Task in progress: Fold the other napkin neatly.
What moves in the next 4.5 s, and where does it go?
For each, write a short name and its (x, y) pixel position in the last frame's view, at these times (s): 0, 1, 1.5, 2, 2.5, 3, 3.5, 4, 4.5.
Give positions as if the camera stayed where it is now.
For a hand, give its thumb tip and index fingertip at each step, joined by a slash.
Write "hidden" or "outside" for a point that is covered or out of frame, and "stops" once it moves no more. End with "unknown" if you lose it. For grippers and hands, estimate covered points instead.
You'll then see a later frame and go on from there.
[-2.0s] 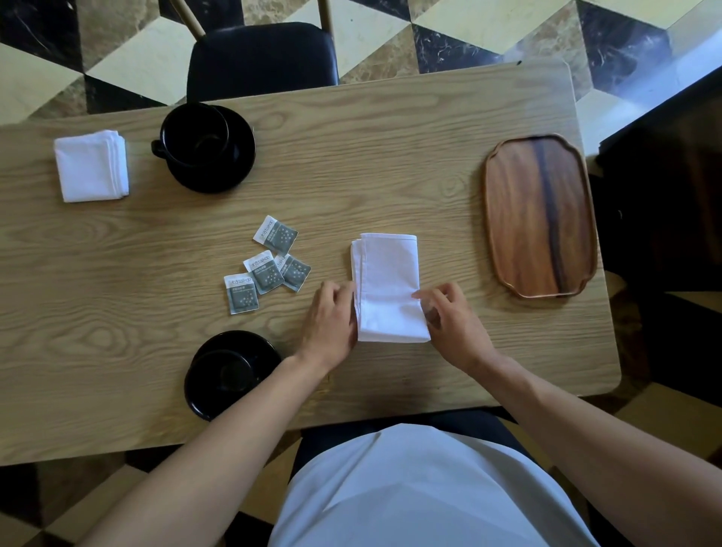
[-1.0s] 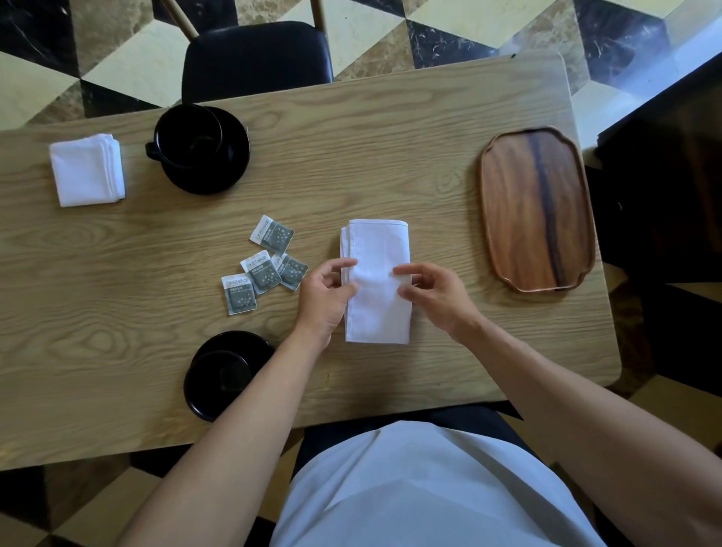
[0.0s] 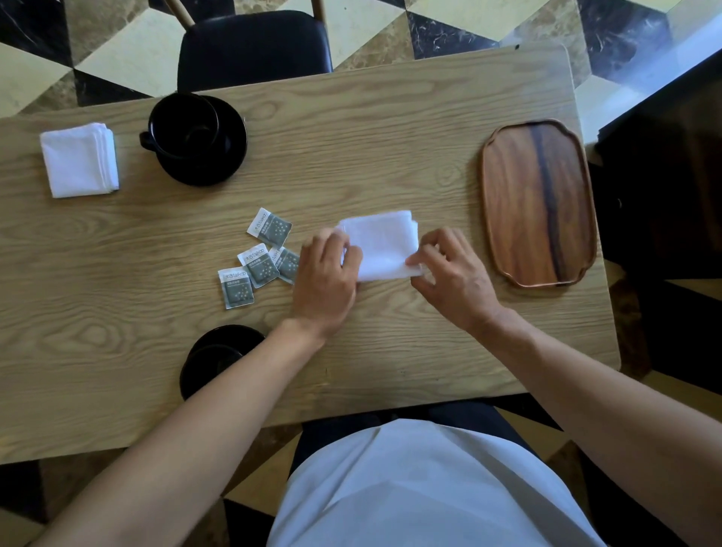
white cloth napkin: (379, 246) (387, 279) (390, 278) (388, 276) (400, 279) (390, 268) (392, 275) (386, 276) (374, 210)
left hand: (337, 274)/(347, 266) (357, 272)/(359, 261) (361, 265)/(370, 258) (363, 249)/(371, 237) (390, 281)/(384, 246) (392, 282)/(384, 246) (383, 276)/(381, 241) (373, 255)/(371, 246) (351, 195)/(347, 180)
right hand: (424, 276)/(417, 265) (405, 269)/(413, 250) (414, 264)/(417, 260) (412, 255)/(412, 251) (411, 256)/(409, 251) (390, 285)/(403, 248) (400, 278)/(406, 244) (400, 265)/(404, 250) (395, 190)/(399, 194)

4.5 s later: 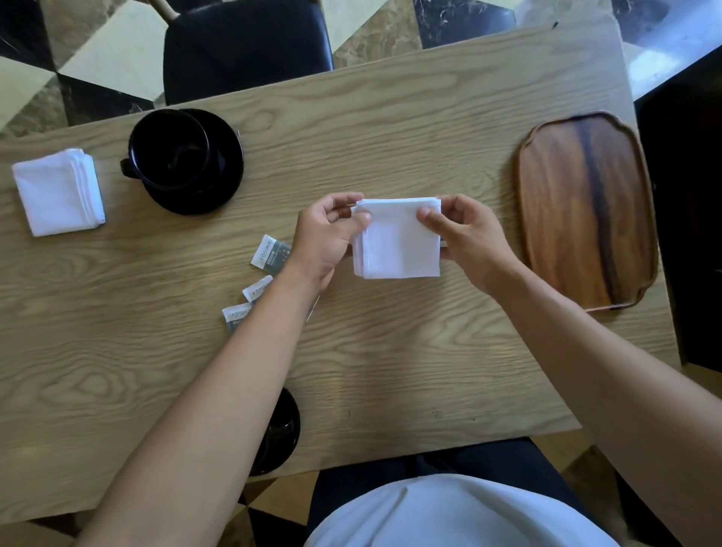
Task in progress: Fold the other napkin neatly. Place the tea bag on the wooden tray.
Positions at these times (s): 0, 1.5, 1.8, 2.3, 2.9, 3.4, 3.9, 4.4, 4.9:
white cloth napkin: (397, 238) (361, 230) (384, 323) (414, 394) (393, 405) (396, 397) (384, 405) stops
green and white tea bag: (237, 316) (237, 316) (237, 316) (237, 316) (237, 316) (237, 316) (237, 316) (243, 313) (280, 319)
green and white tea bag: (258, 289) (258, 289) (258, 289) (258, 289) (258, 289) (258, 289) (258, 289) (263, 295) (331, 281)
left hand: (368, 220)/(363, 202) (313, 185)/(326, 222) (343, 273)/(349, 306) (371, 367)/(378, 382) (348, 400)/(336, 384) (386, 405)/(365, 370) (253, 350)/(256, 331) (257, 316)/(230, 317) (291, 311)/(289, 313)
right hand: (420, 212)/(424, 215) (383, 188)/(388, 204) (408, 278)/(414, 291) (445, 348)/(442, 363) (427, 383)/(427, 361) (414, 402)/(408, 363) (332, 340)/(327, 324) (264, 314)/(283, 292) (346, 289)/(350, 276)

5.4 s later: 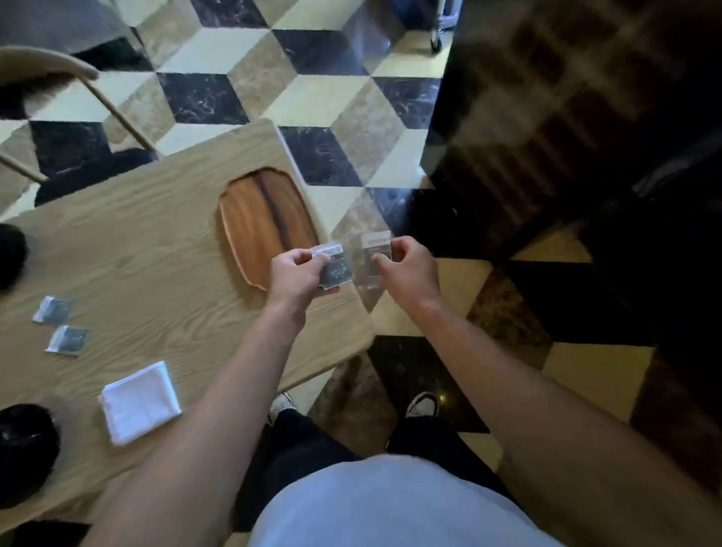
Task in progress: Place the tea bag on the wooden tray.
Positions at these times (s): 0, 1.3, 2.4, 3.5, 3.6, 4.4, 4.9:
green and white tea bag: (331, 265) (280, 188) (279, 251) (281, 250) (281, 250) (281, 250) hidden
green and white tea bag: (376, 252) (294, 148) (262, 212) (265, 212) (265, 212) (265, 212) hidden
green and white tea bag: (68, 341) (68, 341) (68, 341) (66, 344) (68, 342) (194, 279) (275, 247)
green and white tea bag: (52, 310) (52, 310) (52, 310) (50, 313) (52, 314) (184, 237) (256, 205)
left hand: (327, 261)/(327, 262) (271, 193)/(272, 195) (268, 258)/(281, 263) (61, 341)/(64, 360) (65, 339)/(64, 357) (189, 278)/(186, 282) (264, 254)/(262, 260)
right hand: (374, 255)/(377, 248) (293, 136)/(297, 145) (251, 204)/(253, 199) (51, 308)/(40, 302) (60, 311)/(48, 302) (182, 237)/(180, 231) (253, 205)/(251, 199)

